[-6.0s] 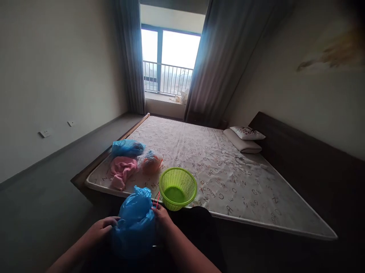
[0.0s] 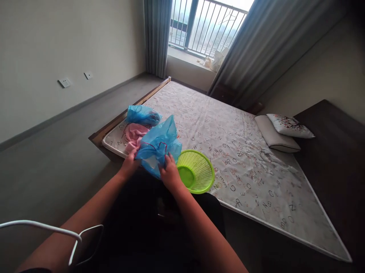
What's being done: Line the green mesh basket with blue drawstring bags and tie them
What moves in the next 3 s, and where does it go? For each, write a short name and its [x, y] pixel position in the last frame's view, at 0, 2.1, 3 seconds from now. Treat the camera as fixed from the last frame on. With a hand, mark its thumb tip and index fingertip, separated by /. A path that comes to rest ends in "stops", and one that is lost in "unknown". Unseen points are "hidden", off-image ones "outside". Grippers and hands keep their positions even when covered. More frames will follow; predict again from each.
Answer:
blue drawstring bag: [160, 146] [191, 168] [190, 180]
right hand: [159, 165]/[160, 154] [218, 178]/[215, 180] [213, 174]/[212, 171]

